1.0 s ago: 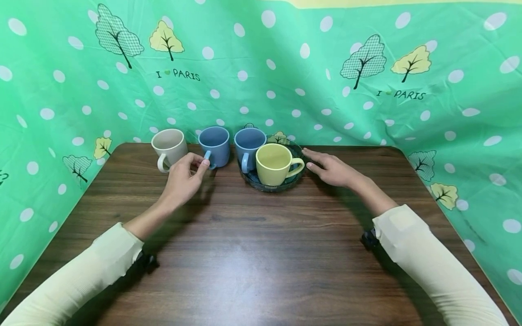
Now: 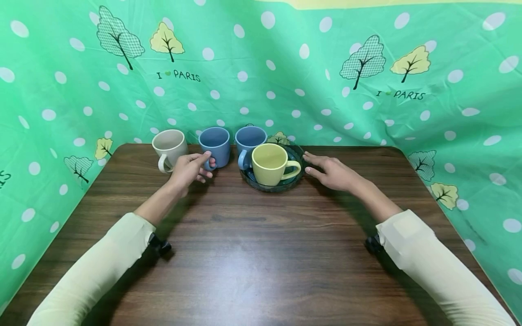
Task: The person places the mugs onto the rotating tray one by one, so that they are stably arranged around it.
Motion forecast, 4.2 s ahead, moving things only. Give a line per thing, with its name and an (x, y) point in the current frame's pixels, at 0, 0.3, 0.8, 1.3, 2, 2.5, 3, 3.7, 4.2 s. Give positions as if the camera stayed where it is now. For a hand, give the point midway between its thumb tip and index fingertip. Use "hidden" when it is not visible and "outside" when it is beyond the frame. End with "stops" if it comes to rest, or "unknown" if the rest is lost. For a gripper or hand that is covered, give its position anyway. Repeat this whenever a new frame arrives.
yellow mug: (270, 164) (268, 164) (265, 163) (263, 162) (259, 161) (257, 159) (254, 157) (253, 155) (251, 152)
blue mug: (250, 141) (250, 140) (251, 138) (252, 136) (255, 134) (258, 132) (261, 131) (265, 132) (269, 133)

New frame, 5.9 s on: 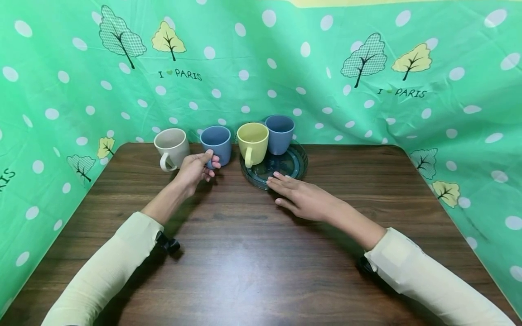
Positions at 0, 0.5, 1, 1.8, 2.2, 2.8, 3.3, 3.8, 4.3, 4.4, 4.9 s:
blue mug: (216, 145) (217, 145) (217, 145) (218, 147) (218, 148) (217, 150) (217, 149) (218, 149) (220, 148) (221, 148) (230, 144)
yellow mug: (253, 143) (254, 141) (254, 141) (254, 141) (254, 141) (254, 141) (256, 140) (258, 138) (260, 137) stops
blue mug: (280, 135) (282, 135) (282, 135) (282, 135) (282, 135) (283, 135) (285, 136) (288, 137) (290, 138) stops
right hand: (279, 193) (274, 192) (283, 186) (313, 167) (315, 164) (315, 164) (314, 168) (313, 172) (312, 176) stops

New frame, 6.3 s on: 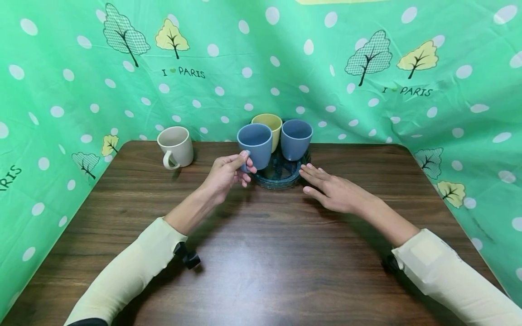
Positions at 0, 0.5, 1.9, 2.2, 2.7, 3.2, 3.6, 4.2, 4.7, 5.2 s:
left hand: (257, 159) (263, 162) (270, 163) (269, 163) (262, 164) (247, 164) (229, 162) (208, 162) (204, 160) (194, 158)
right hand: (311, 181) (310, 180) (308, 183) (309, 183) (313, 178) (317, 173) stops

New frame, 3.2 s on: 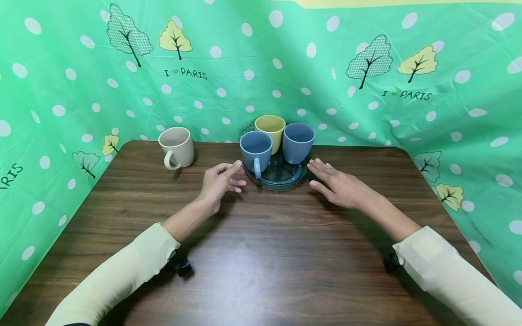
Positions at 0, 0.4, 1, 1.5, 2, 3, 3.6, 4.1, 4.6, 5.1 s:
left hand: (248, 165) (230, 163) (209, 162) (205, 160) (196, 158) (176, 156) (168, 155) (173, 157) (175, 156) (180, 155)

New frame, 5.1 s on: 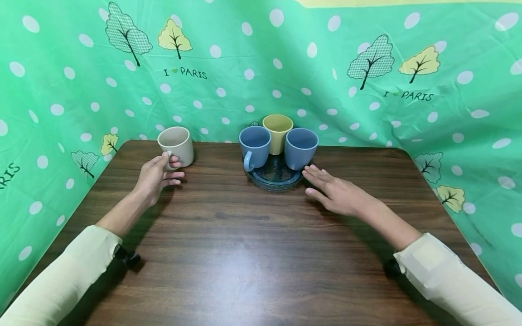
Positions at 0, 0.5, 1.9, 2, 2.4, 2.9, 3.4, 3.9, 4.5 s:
off-white mug: (176, 147) (177, 147) (184, 149) (184, 149) (186, 151) (193, 155) (204, 161) (215, 166) (224, 167)
left hand: (179, 155) (180, 156) (183, 163) (183, 164) (185, 167) (191, 172) (198, 179) (207, 188) (215, 188)

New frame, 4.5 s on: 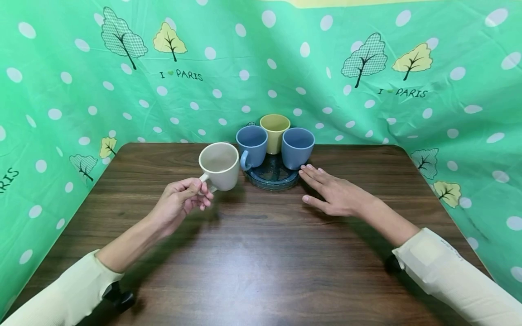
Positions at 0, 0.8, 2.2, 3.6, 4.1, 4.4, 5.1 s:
off-white mug: (219, 167) (232, 168) (254, 163) (265, 160) (268, 160) (269, 160) (272, 160)
left hand: (211, 188) (223, 189) (245, 183) (258, 178) (260, 176) stops

